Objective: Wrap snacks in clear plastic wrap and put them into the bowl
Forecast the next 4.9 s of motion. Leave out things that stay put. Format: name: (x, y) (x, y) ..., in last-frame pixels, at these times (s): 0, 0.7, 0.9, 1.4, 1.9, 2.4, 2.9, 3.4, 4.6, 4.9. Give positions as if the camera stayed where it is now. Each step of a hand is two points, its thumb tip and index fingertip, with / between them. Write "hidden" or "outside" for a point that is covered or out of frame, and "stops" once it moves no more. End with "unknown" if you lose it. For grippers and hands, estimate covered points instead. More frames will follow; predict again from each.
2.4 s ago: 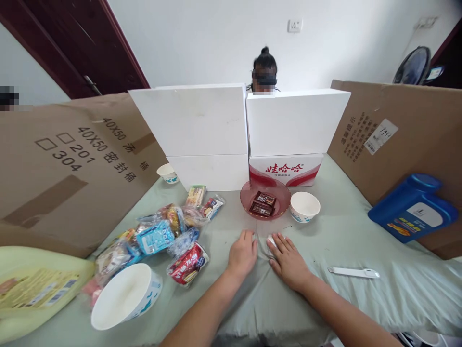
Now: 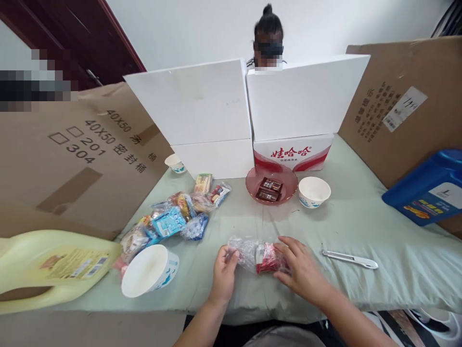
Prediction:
red snack packet: (270, 257) (276, 268) (276, 268) (269, 273) (279, 184) (272, 187) stops
clear plastic wrap sheet: (251, 254) (265, 269) (265, 274) (254, 262) (264, 259) (260, 258) (263, 261) (264, 260) (263, 253) (258, 254)
left hand: (237, 251)/(234, 252) (274, 309)/(272, 311) (269, 303)/(267, 304) (265, 286)/(276, 275) (269, 302)/(280, 276) (246, 247)/(247, 233) (229, 306)/(237, 290) (229, 252)/(230, 256) (256, 284)/(257, 247) (226, 288)/(231, 263)
right hand: (282, 267)/(278, 249) (323, 274)/(321, 270) (296, 298)/(288, 296) (277, 278)/(266, 253) (277, 191)/(280, 173) (274, 271)/(266, 250) (306, 309)/(290, 295) (302, 256)/(298, 256) (277, 261)/(275, 233) (284, 265)/(279, 241)

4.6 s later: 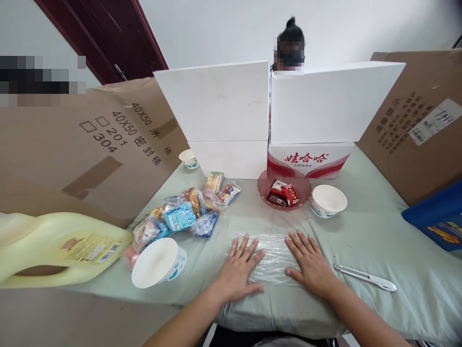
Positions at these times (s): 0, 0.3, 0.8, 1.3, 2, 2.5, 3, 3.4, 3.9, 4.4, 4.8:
clear plastic wrap sheet: (271, 258) (267, 259) (275, 252) (273, 249) (282, 272) (289, 281) (277, 256) (283, 253) (286, 253) (288, 270) (285, 255)
left hand: (262, 291)/(265, 252) (232, 290)/(238, 266) (235, 249)/(240, 249) (248, 233)/(245, 231) (263, 248)/(263, 234) (287, 280)/(290, 253) (262, 247)/(270, 235) (276, 255)/(283, 248) (283, 255)/(288, 242) (289, 265)/(295, 256) (276, 252)/(287, 232)
right hand: (285, 268)/(284, 240) (293, 274)/(289, 248) (311, 263)/(307, 264) (300, 251)/(299, 244) (309, 323)/(298, 294) unknown

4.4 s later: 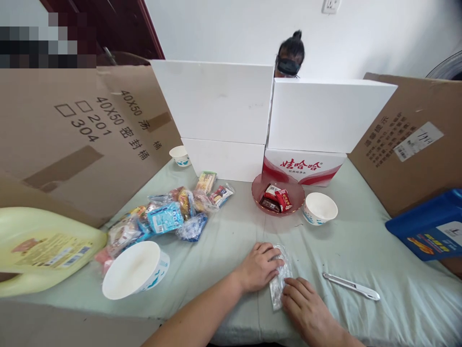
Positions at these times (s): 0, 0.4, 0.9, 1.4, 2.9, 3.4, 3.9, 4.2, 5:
clear plastic wrap sheet: (279, 279) (276, 262) (274, 257) (272, 256) hidden hidden hidden hidden hidden
pink and yellow snack packet: (204, 201) (204, 201) (204, 201) (204, 201) hidden (203, 190) (254, 236) (261, 256) (263, 254)
clear plastic wrap sheet: (204, 201) (204, 201) (204, 201) (204, 201) hidden (204, 191) (255, 245) (262, 256) (266, 255)
left hand: (279, 273)/(286, 264) (267, 259)/(279, 239) (273, 261)/(274, 253) (267, 254)/(271, 244) (202, 209)/(211, 185) (205, 191)/(206, 188) (241, 248)/(256, 228) (266, 271)/(262, 249) (280, 279)/(276, 256)
right hand: (288, 302)/(280, 302) (280, 252)/(278, 254) (277, 248)/(277, 250) (280, 262)/(275, 260) unknown

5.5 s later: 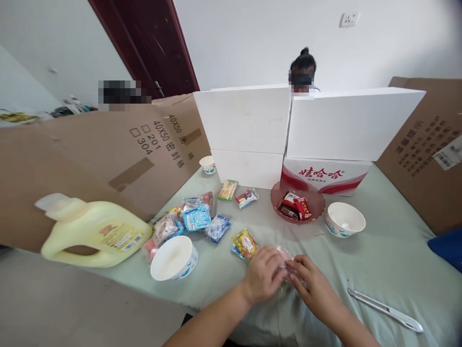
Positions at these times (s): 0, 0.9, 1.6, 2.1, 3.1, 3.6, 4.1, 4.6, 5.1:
pink and yellow snack packet: (284, 260) (288, 260) (289, 261) (287, 263) (282, 270) (296, 224) (276, 195) stops
clear plastic wrap sheet: (284, 262) (291, 262) (303, 264) (284, 264) (296, 285) (296, 280) (291, 274) (292, 291) (280, 284)
white utility knife: (385, 309) (363, 297) (341, 275) (386, 297) stops
left hand: (285, 271)/(287, 259) (284, 280)/(300, 270) (283, 267)/(285, 254) (243, 250)/(241, 249) (273, 260)/(277, 248) (278, 268)/(279, 258) (277, 271)/(281, 267) (277, 275)/(281, 259) (271, 319)/(273, 307)
right hand: (293, 273)/(285, 261) (363, 301)/(355, 287) (348, 282)/(340, 276) (311, 288)/(310, 291) (287, 284)/(283, 253) (303, 225)/(304, 210) (271, 182)/(274, 180) (292, 268)/(287, 249) outside/(312, 319)

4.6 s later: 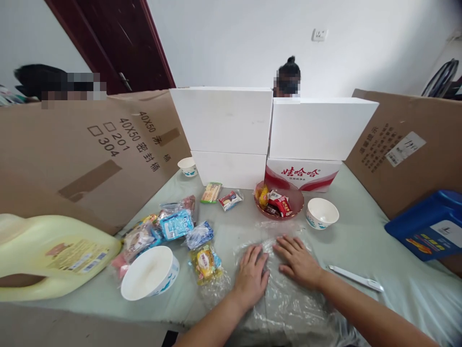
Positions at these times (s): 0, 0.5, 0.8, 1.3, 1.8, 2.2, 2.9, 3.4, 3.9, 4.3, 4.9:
clear plastic wrap sheet: (280, 287) (268, 282) (277, 285) (274, 282) (268, 259) (269, 260) (273, 266) (274, 267) (283, 270) (282, 261) (282, 260)
left hand: (265, 274)/(268, 258) (261, 319)/(263, 306) outside/(276, 296) (242, 333)/(252, 340) (236, 246)/(239, 239) (236, 235)/(235, 231) (254, 286)/(257, 278) (256, 261)/(260, 248) (242, 266)/(246, 269) (249, 240)/(249, 239) (267, 263)/(272, 249)
right hand: (279, 265)/(273, 247) (318, 345)/(299, 310) (320, 333)/(312, 330) (329, 329)/(317, 321) (303, 255)/(299, 247) (303, 258)/(304, 245) (295, 292)/(293, 263) (293, 290)/(290, 264) (325, 309)/(319, 306) (318, 266)/(316, 260) (291, 292)/(294, 258)

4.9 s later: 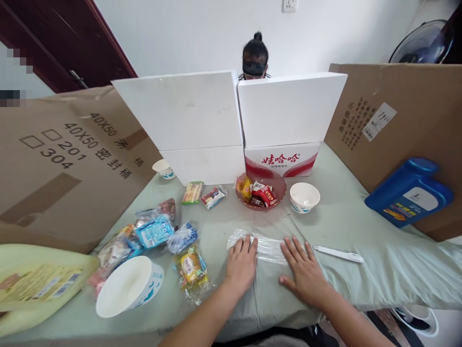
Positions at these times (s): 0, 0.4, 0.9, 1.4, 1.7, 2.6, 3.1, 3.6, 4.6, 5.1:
clear plastic wrap sheet: (269, 248) (282, 280) (272, 262) (270, 256) (271, 262) (272, 264) (270, 252) (266, 241) (280, 227) hidden
left hand: (254, 253)/(258, 239) (281, 275)/(279, 252) (262, 281)/(262, 262) (258, 258)/(266, 258) (266, 253)/(269, 247) (265, 265)/(273, 247) (260, 263)/(272, 248) (263, 264)/(272, 254) (265, 290)/(272, 273) (275, 296)/(276, 273)
right hand: (278, 277)/(280, 244) (311, 326)/(303, 314) (278, 255)/(271, 252) (268, 242)/(265, 234) (271, 253)/(266, 241) (274, 288)/(275, 280) (277, 260)/(271, 262) (272, 240)/(269, 242) (287, 231)/(279, 230) (291, 194)/(293, 190)

